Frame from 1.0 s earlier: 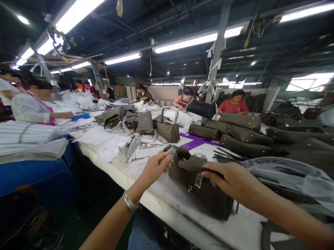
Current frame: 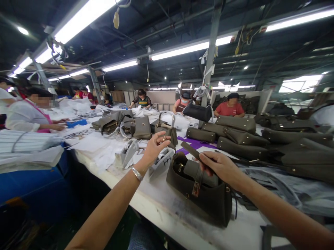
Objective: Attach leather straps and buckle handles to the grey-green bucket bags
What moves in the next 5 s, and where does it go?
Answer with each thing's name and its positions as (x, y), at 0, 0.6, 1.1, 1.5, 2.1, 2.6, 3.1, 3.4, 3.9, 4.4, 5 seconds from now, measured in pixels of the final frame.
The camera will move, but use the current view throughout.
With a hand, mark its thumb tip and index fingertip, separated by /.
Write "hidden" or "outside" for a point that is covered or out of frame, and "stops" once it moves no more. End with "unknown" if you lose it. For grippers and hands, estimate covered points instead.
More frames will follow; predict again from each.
leather strap in plastic sleeve: (256, 177) (259, 177) (256, 179) (244, 174) (215, 162) (224, 150) (251, 118) (239, 146) (246, 142) (233, 144) (226, 157)
left hand: (170, 142)/(167, 134) (184, 151)/(184, 144) (187, 152)/(188, 146) (188, 150)/(188, 146) (191, 152)/(191, 149) (193, 157)/(194, 160) (204, 155)/(203, 148) (203, 157)/(205, 151) (202, 153)/(202, 144) (203, 155)/(203, 146) (203, 158)/(203, 149)
right hand: (198, 155)/(200, 166) (195, 156)/(195, 166) (194, 153)/(194, 166) (194, 160)/(196, 168) (202, 156)/(207, 169) (179, 151)/(179, 143) (258, 106)/(247, 114) (216, 144)/(212, 141) (213, 148)/(208, 147) (209, 150)/(205, 148) (204, 154)/(201, 154)

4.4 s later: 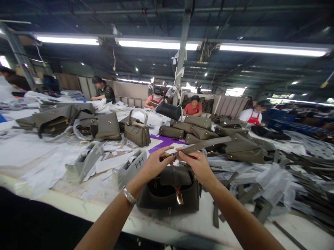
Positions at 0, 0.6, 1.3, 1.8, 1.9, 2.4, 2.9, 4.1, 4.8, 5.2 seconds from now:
grey-green bucket bag: (170, 190) (170, 190) (167, 193) (168, 194) (166, 194) (167, 194) (166, 194) (164, 192) (165, 196) (166, 196)
leather strap in plastic sleeve: (198, 146) (193, 158) (201, 135) (182, 151) (179, 152) (167, 159) (159, 162) (151, 164) (182, 155) (184, 154)
left hand: (174, 157)/(174, 147) (175, 159)/(174, 150) (162, 158)/(164, 151) (160, 157)/(160, 153) (160, 157)/(159, 153) (165, 164)/(163, 154) (159, 168)/(159, 158) (147, 171)/(148, 162) (155, 176)/(153, 168) (156, 176)/(155, 168)
right hand: (180, 153)/(176, 150) (176, 157)/(173, 156) (221, 112)/(205, 115) (184, 149)/(173, 145) (183, 151)/(171, 149) (168, 163)/(162, 150) (166, 163)/(163, 157) (159, 161)/(157, 161) (156, 166)/(158, 168) (158, 169)/(161, 172)

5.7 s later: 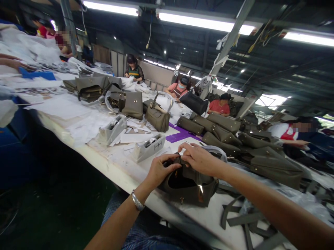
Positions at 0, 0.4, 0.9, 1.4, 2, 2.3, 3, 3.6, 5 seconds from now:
grey-green bucket bag: (188, 184) (189, 183) (189, 181) (189, 183) (190, 183) (188, 180) (190, 179) (204, 181) (200, 181)
leather strap in plastic sleeve: (215, 151) (215, 147) (194, 146) (214, 149) (220, 151) (218, 148) (224, 146) (217, 134) (215, 136)
left hand: (181, 164)/(179, 156) (180, 162)/(179, 155) (174, 157)/(172, 151) (175, 158)/(173, 152) (173, 151)/(172, 147) (154, 152)/(153, 148) (188, 145)/(192, 146) (197, 147)/(195, 147) (179, 163)/(182, 160)
right hand: (183, 155)/(177, 154) (183, 157)/(180, 154) (185, 149)/(184, 142) (181, 155)/(176, 149) (180, 154)/(176, 152) (187, 152)/(184, 153) (199, 170)/(193, 168) (228, 126)/(219, 130) (189, 163)/(183, 163)

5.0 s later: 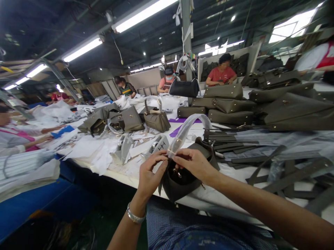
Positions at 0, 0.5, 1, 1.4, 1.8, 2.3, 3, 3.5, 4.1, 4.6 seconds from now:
grey-green bucket bag: (189, 170) (190, 169) (202, 166) (216, 165) (217, 167) (217, 168) (215, 169) (211, 168) (207, 167) (205, 166)
leather strap in plastic sleeve: (190, 122) (194, 121) (189, 122) (201, 123) (203, 132) (202, 130) (193, 126) (192, 123) stops
white-handled screwdriver: hidden hidden (230, 172) (227, 188) (225, 183) (222, 181) hidden hidden (248, 182) (230, 185)
left hand: (165, 162)/(168, 157) (175, 165)/(172, 163) (200, 157)/(193, 157) (216, 160)/(210, 157) (221, 169)/(219, 165) (220, 165)/(216, 162) (214, 168)/(211, 163) (216, 167)/(212, 162) (215, 165)/(214, 163) (214, 166)/(214, 164)
right hand: (172, 158)/(170, 160) (185, 190)/(181, 181) (221, 167)/(218, 163) (216, 184)/(213, 190) (220, 178)/(215, 188) (219, 175)/(215, 192) (226, 164)/(221, 175) unknown

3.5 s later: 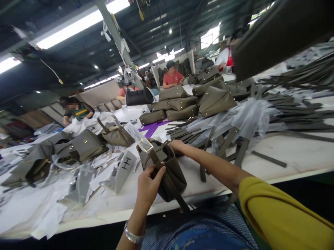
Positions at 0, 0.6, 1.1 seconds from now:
white-handled screwdriver: hidden (184, 171) (175, 179)

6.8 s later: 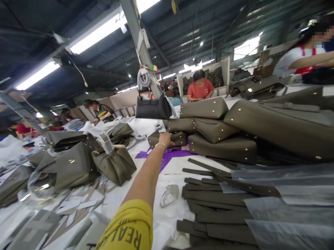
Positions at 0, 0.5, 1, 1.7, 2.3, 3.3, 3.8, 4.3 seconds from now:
grey-green bucket bag: (168, 140) (155, 142) (85, 239) hidden hidden hidden hidden hidden
left hand: (174, 140)/(172, 136) (151, 126)/(151, 129) (31, 204)/(56, 192) unknown

